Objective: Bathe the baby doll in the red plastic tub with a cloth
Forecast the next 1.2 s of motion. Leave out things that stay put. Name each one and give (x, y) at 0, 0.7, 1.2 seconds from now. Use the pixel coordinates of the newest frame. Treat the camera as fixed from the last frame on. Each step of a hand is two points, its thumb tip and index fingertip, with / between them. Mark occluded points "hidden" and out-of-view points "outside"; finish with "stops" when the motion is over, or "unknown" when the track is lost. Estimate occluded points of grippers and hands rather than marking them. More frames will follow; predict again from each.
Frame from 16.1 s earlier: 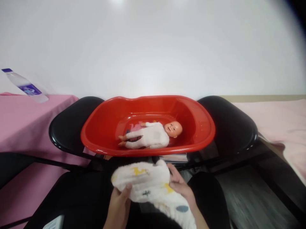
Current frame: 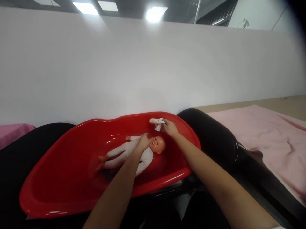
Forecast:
white patterned cloth: (158, 124) (150, 135) (151, 136)
left hand: (152, 141)/(149, 135) (156, 148)/(152, 139) (157, 148)/(153, 139)
right hand: (164, 123)/(160, 121) (151, 138)/(149, 138) (151, 137)/(152, 141)

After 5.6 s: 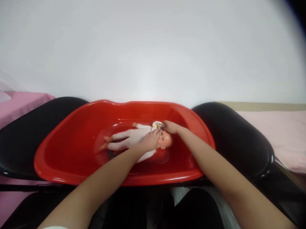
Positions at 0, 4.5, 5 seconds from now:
left hand: (163, 146)/(162, 131) (159, 145)/(159, 133) (160, 146)/(156, 138)

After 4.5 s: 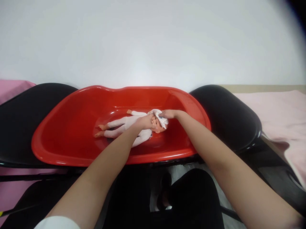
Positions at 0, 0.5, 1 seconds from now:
right hand: (158, 115)/(159, 119) (163, 125)/(158, 116) (165, 131)/(159, 118)

